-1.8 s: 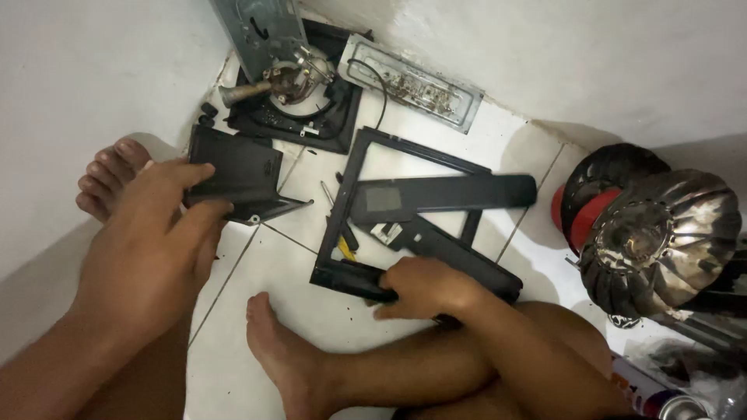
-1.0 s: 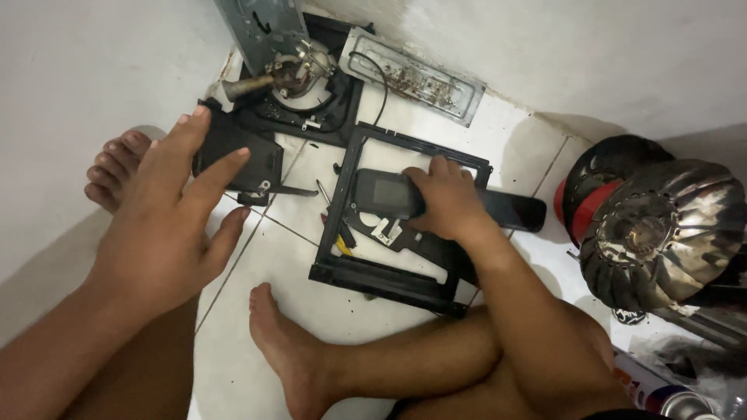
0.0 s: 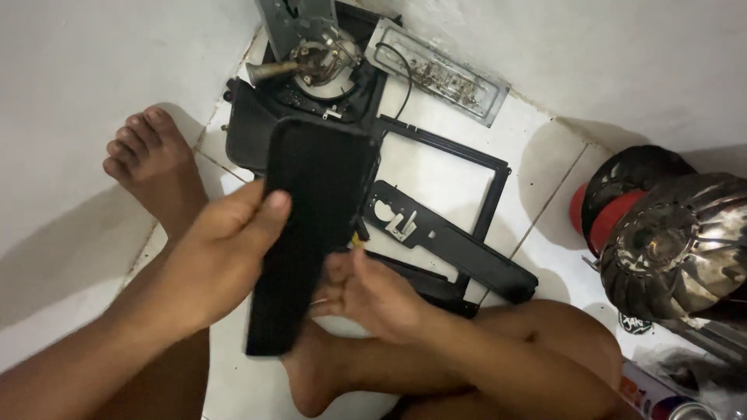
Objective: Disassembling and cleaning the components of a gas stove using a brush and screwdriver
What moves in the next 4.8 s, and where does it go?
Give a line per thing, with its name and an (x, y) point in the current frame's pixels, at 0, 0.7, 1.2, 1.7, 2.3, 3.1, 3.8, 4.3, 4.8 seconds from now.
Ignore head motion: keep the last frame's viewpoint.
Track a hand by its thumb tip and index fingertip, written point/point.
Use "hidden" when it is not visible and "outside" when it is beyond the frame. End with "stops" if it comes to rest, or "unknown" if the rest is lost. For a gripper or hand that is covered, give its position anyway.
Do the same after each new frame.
plain long black panel: (303, 228) (258, 242) (258, 248) (312, 278) (304, 300) (304, 277) (376, 132) (422, 88) (354, 110)
black branded panel with cutouts: (449, 243) (449, 243) (449, 243) (449, 243) (449, 243) (469, 209) (518, 176) (517, 172) (498, 176)
black rectangular stove frame: (426, 216) (443, 202) stops
yellow brush with red tip: (356, 240) (348, 234) (309, 257) (426, 225) (484, 170) (466, 183) (516, 147) (516, 145) (501, 149)
left hand: (280, 205)/(287, 236) (235, 207)/(262, 196) (237, 216)/(270, 190) (182, 177)/(175, 156) (317, 251)/(322, 232) (298, 236)/(302, 227) (401, 78)/(407, 56) (428, 21)/(426, 17) (323, 135)/(321, 125)
right hand: (354, 262)/(321, 276) (363, 278)/(345, 250) (354, 307)/(325, 255) (421, 238)/(445, 221) (467, 162)/(462, 148) (461, 198)/(467, 193) (507, 157)/(517, 150) (508, 154)/(523, 123) (493, 156)/(512, 131)

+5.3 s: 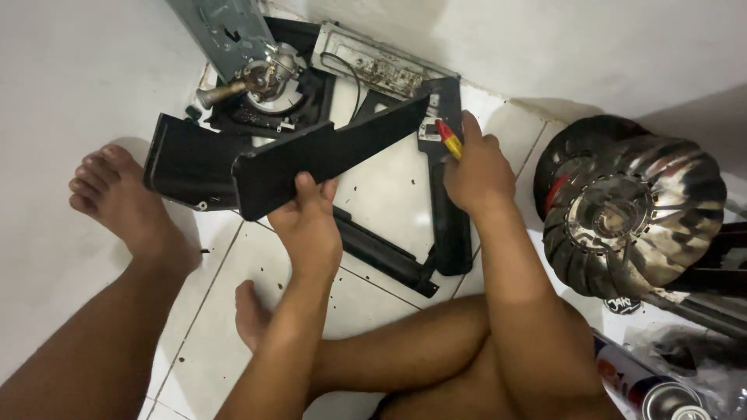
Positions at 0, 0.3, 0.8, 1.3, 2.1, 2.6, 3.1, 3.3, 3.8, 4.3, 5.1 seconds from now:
plain long black panel: (327, 154) (350, 165) (408, 143) (378, 160) (390, 163) (409, 190) (371, 187) (372, 164) (382, 133) (371, 137) (364, 148)
black rectangular stove frame: (397, 192) (397, 192) (398, 193) (394, 198) (428, 186) (432, 189) (409, 196) (410, 195) (415, 193) (413, 195) (411, 201)
yellow brush with red tip: (452, 144) (412, 197) (423, 182) (396, 171) (414, 187) (433, 204) (390, 208) (384, 197) (382, 165) (371, 176) (371, 182)
black-handled screwdriver: (298, 192) (298, 192) (298, 192) (298, 192) (308, 217) (283, 223) stops
left hand: (304, 178)/(291, 161) (331, 196)/(322, 187) (342, 221)/(328, 204) (311, 224)/(295, 216) (343, 223)/(337, 213) (360, 236)/(363, 206) (344, 258)/(347, 250) (327, 233)/(336, 226) (341, 228)/(340, 208) (336, 228)/(338, 217) (335, 282)/(326, 270)
right hand: (451, 159)/(464, 119) (398, 130)/(368, 170) (395, 141)/(394, 163) (361, 182)/(386, 153) (383, 173)/(392, 180) (400, 179)/(405, 173) (364, 188)/(380, 165) (361, 177)/(379, 150) (362, 150)/(389, 120) (354, 157)/(372, 137) (349, 169)/(353, 166)

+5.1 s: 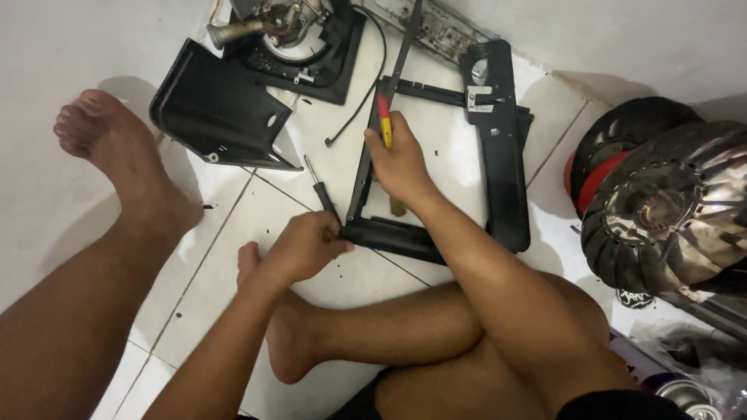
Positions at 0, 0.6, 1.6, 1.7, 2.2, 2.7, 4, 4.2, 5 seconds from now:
plain long black panel: (385, 111) (390, 109) (392, 80) (405, 56) (352, 161) (388, 125) (536, 128) (568, 129) (505, 128)
black branded panel with cutouts: (498, 146) (498, 146) (498, 146) (498, 146) (498, 146) (498, 146) (487, 135) (497, 132) (363, 134)
yellow brush with red tip: (390, 149) (394, 148) (413, 105) (431, 103) (420, 136) (462, 97) (553, 85) (603, 83) (500, 106)
left hand: (345, 253)/(336, 240) (351, 244)/(340, 242) (350, 238)/(344, 226) (349, 225)/(343, 205) (311, 150)/(349, 135) (375, 190)/(382, 144) (480, 184)/(466, 152) (495, 173)/(475, 138) (364, 186)/(360, 157)
right hand: (367, 133)/(372, 130) (371, 134)/(369, 126) (388, 115)/(394, 99) (395, 107)/(405, 85) (412, 117)/(382, 108) (416, 76)/(457, 21) (552, 112)/(541, 72) (578, 108)/(586, 72) (500, 128)/(513, 103)

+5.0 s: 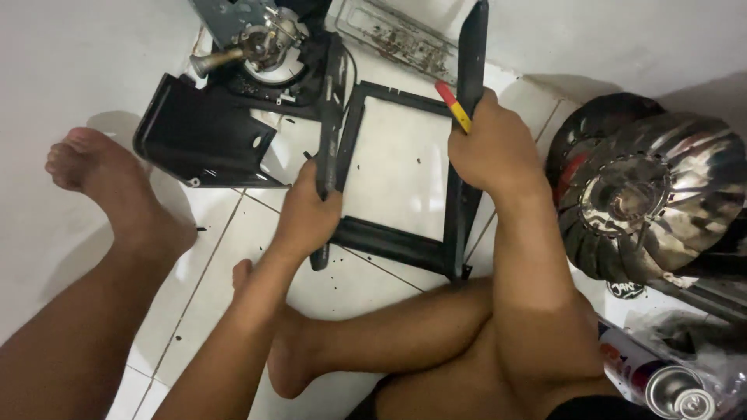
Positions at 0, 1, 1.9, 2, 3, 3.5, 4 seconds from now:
plain long black panel: (467, 134) (510, 146) (506, 153) (504, 154) (505, 154) (506, 155) (497, 137)
black branded panel with cutouts: (330, 146) (339, 133) (388, 165) (388, 165) (388, 165) (387, 160) (373, 135)
black rectangular stove frame: (403, 178) (403, 178) (414, 188) (412, 189) (412, 179) (413, 180) (404, 181)
yellow brush with red tip: (460, 114) (516, 129) (503, 135) (501, 135) (501, 141) (497, 139) (389, 176)
left hand: (335, 196)/(331, 169) (344, 170)/(328, 124) (445, 278)/(446, 261) (446, 277)/(446, 258) (444, 269)/(457, 255) (443, 268)/(448, 249) (408, 215)/(375, 168)
right hand: (461, 135)/(473, 111) (512, 145)/(535, 109) (503, 156)/(527, 119) (503, 160)/(525, 120) (502, 161)/(523, 127) (484, 153)/(539, 100) (387, 180)/(381, 132)

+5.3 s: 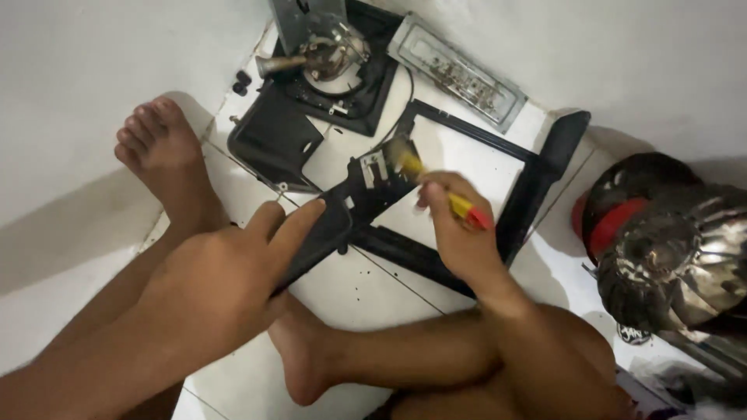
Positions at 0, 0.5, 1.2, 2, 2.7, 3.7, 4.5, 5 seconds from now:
black branded panel with cutouts: (344, 204) (335, 204) (341, 187) (344, 175) (347, 207) (334, 203) (348, 198) (365, 193)
yellow brush with red tip: (441, 189) (442, 180) (478, 148) (479, 163) (446, 204) (424, 193) (427, 201) (474, 172)
left hand: (271, 296)/(311, 203) (270, 283)/(303, 197) (279, 275)/(299, 181) (300, 261)/(306, 166) (330, 220)/(356, 196) (312, 225)/(339, 221) (331, 229)/(352, 215) (326, 221)/(357, 216)
right hand: (427, 192)/(416, 187) (433, 178)/(419, 175) (468, 154)/(456, 154) (491, 160)/(464, 164) (457, 217)/(439, 216) (418, 210)/(411, 205) (417, 212)/(418, 214) (456, 176)/(464, 168)

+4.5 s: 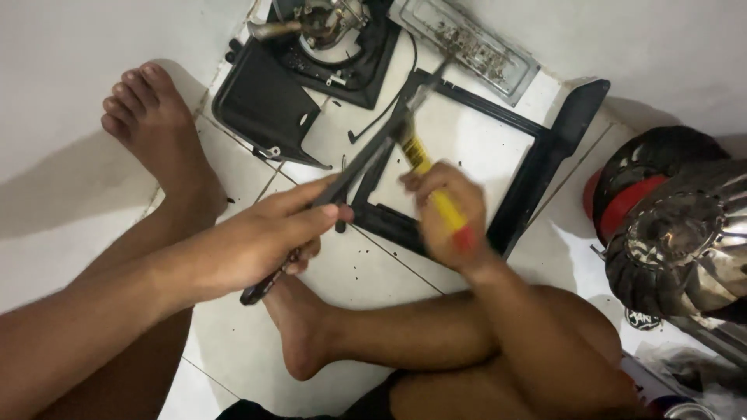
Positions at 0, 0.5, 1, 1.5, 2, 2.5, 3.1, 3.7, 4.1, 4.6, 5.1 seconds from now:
black branded panel with cutouts: (350, 181) (366, 176) (416, 168) (344, 234) (324, 254) (323, 254) (344, 228) (353, 215) (331, 220) (310, 204) (314, 191)
yellow brush with red tip: (432, 184) (484, 153) (452, 171) (400, 226) (473, 163) (451, 183) (444, 174) (399, 224) (374, 246) (428, 255) (368, 252)
left hand: (328, 214)/(352, 199) (322, 205)/(357, 200) (344, 255)/(358, 214) (338, 214)/(341, 212) (333, 220)/(330, 227) (328, 213)/(321, 217) (336, 219)/(331, 230) (325, 211)/(344, 178) (355, 256)/(339, 188) (304, 193)/(341, 160) (309, 192)/(340, 168)
right hand: (422, 196)/(422, 198) (464, 157)/(473, 148) (438, 181)/(428, 158) (378, 247)/(364, 223) (499, 167)/(471, 165) (472, 178)/(447, 181) (440, 187)/(428, 167) (394, 253)/(382, 228) (348, 321)/(328, 276) (410, 304)/(407, 278) (357, 289)/(355, 273)

